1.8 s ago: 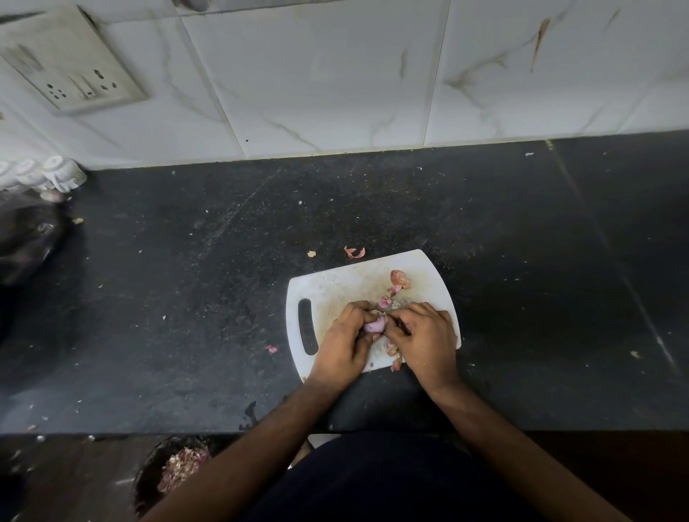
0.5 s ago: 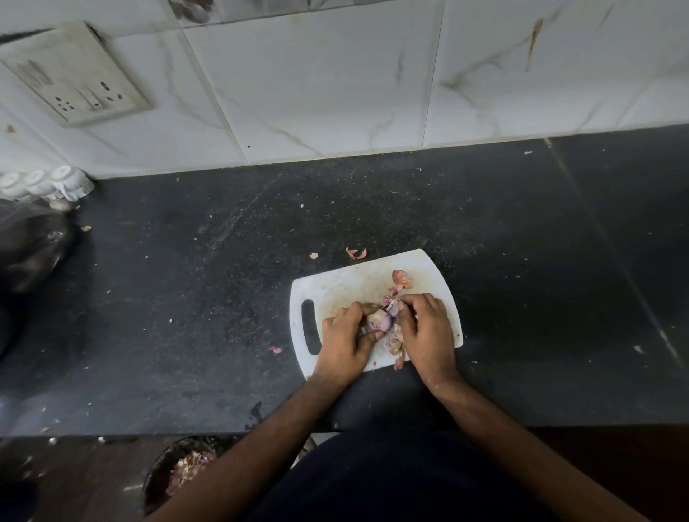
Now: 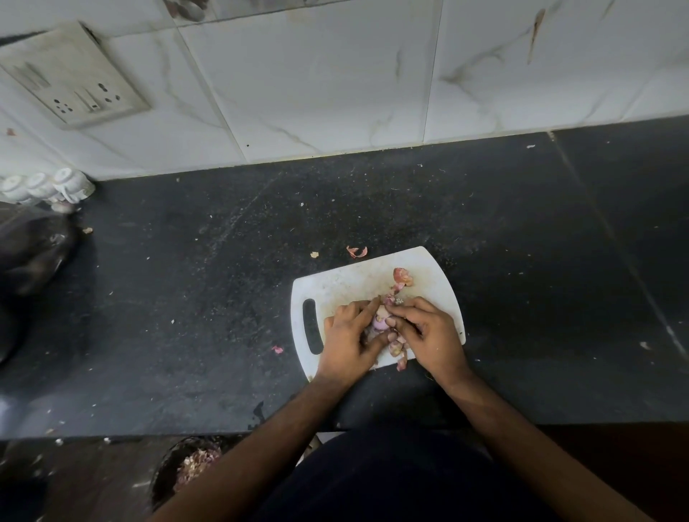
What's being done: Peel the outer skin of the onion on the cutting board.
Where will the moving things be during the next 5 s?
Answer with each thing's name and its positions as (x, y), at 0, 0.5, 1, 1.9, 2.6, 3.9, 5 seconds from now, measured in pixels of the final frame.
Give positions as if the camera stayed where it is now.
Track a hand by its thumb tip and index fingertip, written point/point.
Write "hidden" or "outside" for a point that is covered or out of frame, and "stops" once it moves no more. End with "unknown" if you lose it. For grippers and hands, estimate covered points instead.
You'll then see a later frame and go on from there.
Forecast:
left hand: (391, 329)/(379, 295) (382, 330)/(382, 300) (387, 325)/(377, 300) (392, 328)/(384, 303) (388, 331)/(377, 300) (390, 328)/(380, 310) (393, 332)/(386, 306)
right hand: (392, 318)/(387, 301) (396, 328)/(391, 314) (395, 315)/(391, 301) (397, 319)/(398, 310) (399, 315)/(396, 304) (397, 318)/(386, 302) (389, 314)/(388, 305)

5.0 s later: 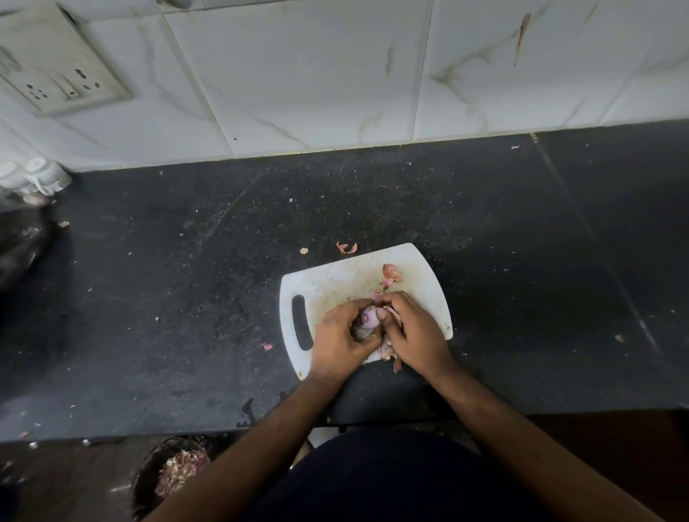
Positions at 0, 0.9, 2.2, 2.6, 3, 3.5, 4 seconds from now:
left hand: (383, 327)/(377, 302) (379, 323)/(375, 299) (378, 325)/(376, 299) (379, 325)/(371, 302) (375, 324)/(376, 300) (374, 324)/(373, 304) (369, 322)/(358, 304)
right hand: (379, 310)/(378, 300) (379, 310)/(381, 315) (381, 317)/(379, 312) (379, 312)/(379, 309) (381, 320)/(384, 318) (385, 310)/(388, 312) (390, 313)/(375, 291)

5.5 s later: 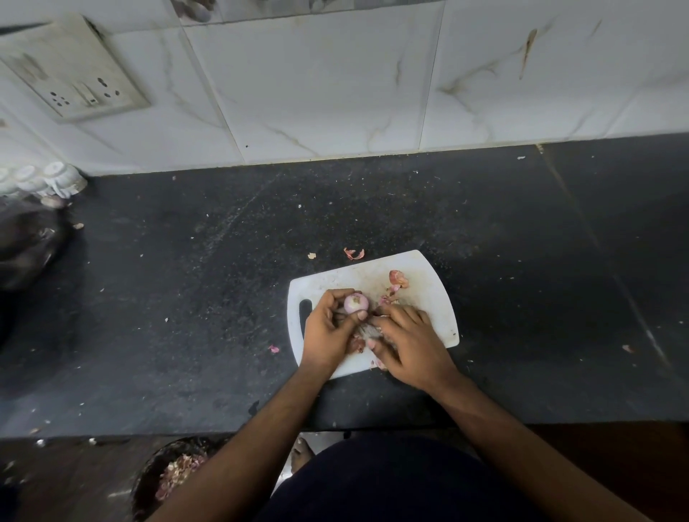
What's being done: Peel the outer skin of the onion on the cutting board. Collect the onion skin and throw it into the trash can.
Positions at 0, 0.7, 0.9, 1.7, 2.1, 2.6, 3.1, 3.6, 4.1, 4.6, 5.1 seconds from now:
small red onion: (356, 303) (337, 299) (342, 303) (332, 293) (329, 291) (349, 303) (343, 300) (341, 306) stops
pile of papery onion skins: (372, 341) (372, 355) (382, 347) (382, 347) (382, 347) (372, 346) (358, 359) (389, 372) (411, 360) (434, 348) hidden
left hand: (364, 313)/(355, 295) (333, 293)/(341, 290) (348, 300)/(346, 289) (342, 297)/(327, 276) (343, 301)/(326, 275) (342, 304)/(345, 286) (329, 298)/(338, 285) (375, 360)/(367, 335) (376, 362)/(355, 334) (410, 353)/(406, 328) (386, 382)/(391, 372)
right hand: (372, 337)/(372, 322) (355, 326)/(347, 315) (355, 291)/(353, 283) (364, 264)/(353, 256) (361, 260)/(352, 258) (368, 337)/(361, 313) (358, 370)/(342, 359) (390, 404)/(375, 376) (396, 367)/(400, 367) (431, 320)/(427, 324) (417, 374)/(417, 370)

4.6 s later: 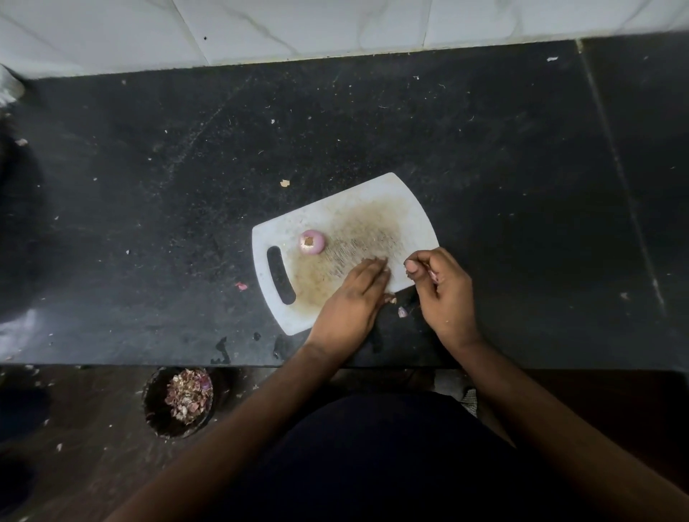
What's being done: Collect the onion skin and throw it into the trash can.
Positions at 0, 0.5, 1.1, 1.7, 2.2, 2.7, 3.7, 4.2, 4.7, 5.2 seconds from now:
pile of papery onion skins: (415, 288) hidden hidden hidden hidden (379, 280) (174, 381) (175, 383) (186, 390) (186, 390)
left hand: (386, 294)/(384, 267) (358, 323)/(364, 313) (352, 320)/(355, 308) (352, 337)/(351, 316) (354, 328)/(354, 313) (327, 321)/(335, 301) (17, 449)/(22, 435) (22, 473)/(47, 435) (18, 494)/(55, 449) outside/(17, 457)
right hand: (410, 261)/(407, 265) (390, 317)/(392, 311) (384, 315)/(388, 315) (383, 317)/(395, 316) (388, 318)/(408, 318) (374, 256)/(382, 279) (31, 409)/(13, 450) (51, 409)/(44, 435) (66, 413)/(73, 421) (53, 418)/(40, 423)

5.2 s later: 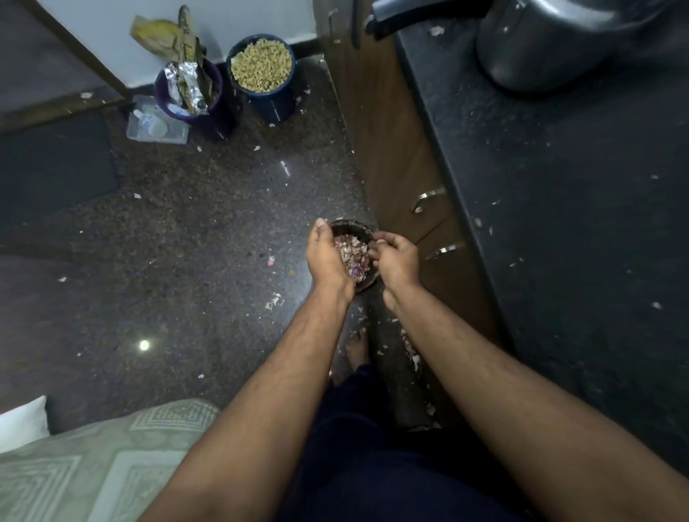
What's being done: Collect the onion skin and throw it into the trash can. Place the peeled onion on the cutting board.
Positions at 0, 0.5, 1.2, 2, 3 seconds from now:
left hand: (327, 225)/(330, 225) (366, 239)/(366, 228) (634, 506)/(658, 500) outside outside
right hand: (379, 246)/(371, 238) (400, 245)/(393, 253) (680, 517)/(665, 519) outside outside

